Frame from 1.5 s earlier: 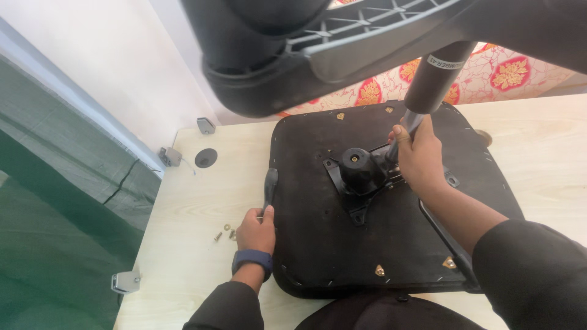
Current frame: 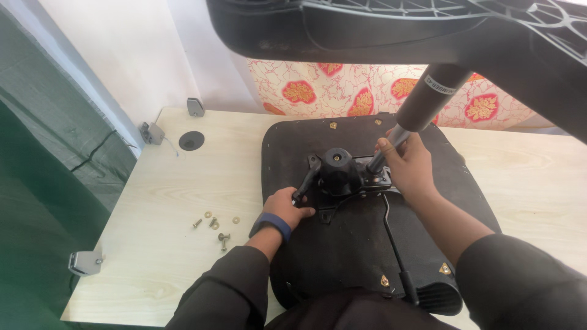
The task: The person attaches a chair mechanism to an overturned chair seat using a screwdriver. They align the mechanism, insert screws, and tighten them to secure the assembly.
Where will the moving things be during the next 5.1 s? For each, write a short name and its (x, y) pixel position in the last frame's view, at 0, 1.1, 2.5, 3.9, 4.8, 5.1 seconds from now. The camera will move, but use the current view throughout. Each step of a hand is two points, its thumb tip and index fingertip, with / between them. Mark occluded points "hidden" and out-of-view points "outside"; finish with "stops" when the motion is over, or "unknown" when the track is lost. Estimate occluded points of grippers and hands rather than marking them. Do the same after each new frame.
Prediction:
black chair mechanism with gas lift and wheeled base: (358, 179) (362, 180) (362, 182) (368, 181) stops
black-handled screwdriver: (306, 183) (310, 183) (293, 166) (296, 172) (305, 170) (306, 169)
left hand: (311, 213)/(301, 204) (319, 213)/(302, 204) (299, 178)/(289, 181) (304, 185)/(298, 191) (313, 176)/(315, 179) (313, 176)/(315, 178)
right hand: (382, 141)/(388, 139) (386, 146)/(388, 142) (389, 150)/(392, 142) (368, 228)/(381, 204) (392, 214)/(384, 232) (393, 213)/(385, 231)

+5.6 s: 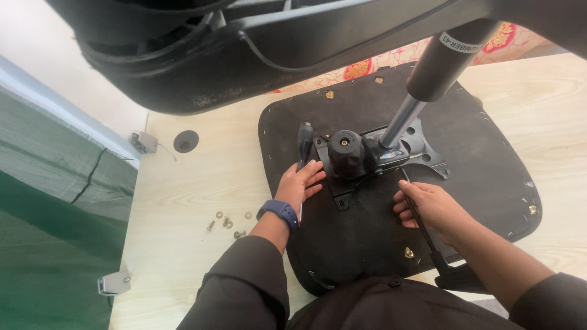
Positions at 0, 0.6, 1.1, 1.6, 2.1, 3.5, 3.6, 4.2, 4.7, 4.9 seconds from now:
black-handled screwdriver: (304, 154) (298, 155) (300, 157) (301, 157) (299, 158) (295, 164) stops
left hand: (312, 161)/(315, 161) (308, 161)/(313, 160) (308, 163)/(313, 163) (308, 162)/(312, 162) (307, 163)/(311, 163) (304, 166)/(308, 166) (302, 166)/(307, 167) (300, 165)/(304, 168) (299, 164)/(305, 176) (300, 164)/(305, 176)
right hand: (403, 184)/(396, 202) (396, 193)/(414, 205) (399, 189)/(414, 206) (397, 190)/(415, 209) (399, 188)/(405, 212) (392, 164)/(409, 130) (388, 169)/(404, 127) (387, 177)/(389, 133) stops

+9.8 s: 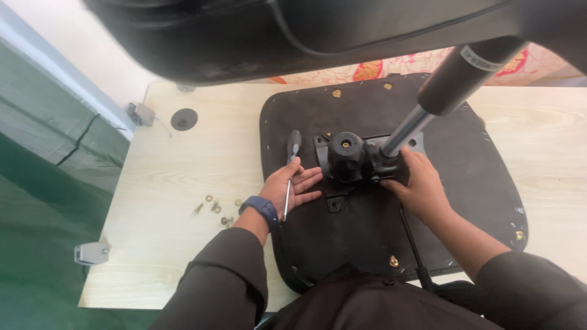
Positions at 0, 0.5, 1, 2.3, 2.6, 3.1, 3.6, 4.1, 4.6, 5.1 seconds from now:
black chair mechanism with gas lift and wheeled base: (371, 162) (374, 159) (374, 161) (374, 162) (375, 163) (374, 163) (373, 161) (373, 160) (373, 161) (377, 149)
black-handled screwdriver: (293, 159) (294, 161) (294, 162) (298, 161) (299, 161) (300, 161) (298, 160) (299, 162) (298, 166) (304, 164)
left hand: (295, 158)/(301, 171) (298, 158)/(304, 171) (298, 159)/(304, 172) (301, 162)/(311, 167) (302, 162)/(310, 174) (306, 164)/(310, 166) (303, 162)/(309, 164) (305, 164)/(309, 167) (304, 167)/(311, 170) (311, 171)/(313, 174)
right hand: (385, 183)/(397, 144) (386, 192)/(404, 151) (402, 182)/(397, 187) (402, 183)/(395, 188) (403, 184)/(395, 188) (401, 183)/(394, 188) (401, 183)/(396, 187) (400, 182)/(397, 188) (402, 183)/(400, 190) (367, 202)/(386, 200)

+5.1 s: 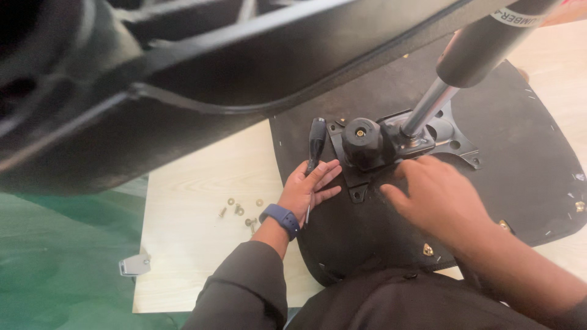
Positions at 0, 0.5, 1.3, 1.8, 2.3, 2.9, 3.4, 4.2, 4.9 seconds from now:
black-handled screwdriver: (314, 156) (316, 156) (354, 198) (382, 176) (392, 171) (388, 170) (379, 174) (390, 181) (386, 181)
small brass washer: (260, 203) (260, 203) (260, 203) hidden hidden hidden hidden (343, 195) (348, 196)
left hand: (321, 163)/(325, 165) (321, 167)/(329, 163) (359, 224)/(367, 210) (262, 195)/(255, 186) (256, 202)/(253, 198) (273, 177)/(269, 173) (306, 179)/(305, 175) (341, 197)/(340, 194) (344, 201)/(349, 191)
right hand: (387, 192)/(409, 185) (360, 220)/(363, 214) (365, 170)/(370, 164) (409, 145)/(404, 145) (425, 139)/(419, 141) (427, 139)/(419, 142) (415, 144)/(409, 146) (430, 151)/(425, 149) (426, 151)/(422, 149)

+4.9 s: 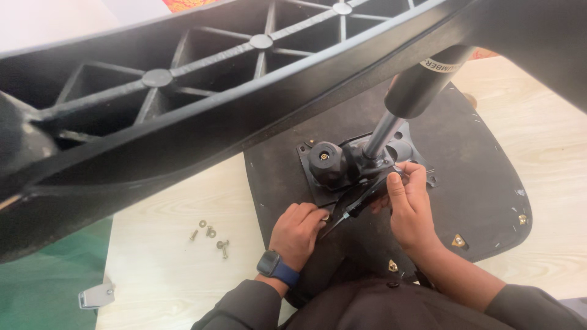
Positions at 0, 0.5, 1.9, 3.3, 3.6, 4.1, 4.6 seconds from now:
black chair mechanism with gas lift and wheeled base: (353, 165) (353, 165) (353, 165) (373, 171) stops
black-handled screwdriver: (360, 202) (359, 204) (368, 197) (438, 219) (431, 219) (441, 218) (441, 219)
small brass washer: (326, 217) (328, 216) (342, 217) hidden hidden hidden hidden
left hand: (321, 222)/(326, 213) (324, 221)/(330, 209) (338, 222)/(340, 212) (332, 214)/(319, 214) (333, 214)/(313, 198) (334, 215)/(321, 202) (332, 211)/(320, 200)
right hand: (394, 174)/(391, 171) (391, 180)/(392, 174) (397, 166)/(396, 164) (397, 188)/(404, 194) (395, 189)/(396, 184) (398, 196)/(394, 189) (396, 196)/(393, 188)

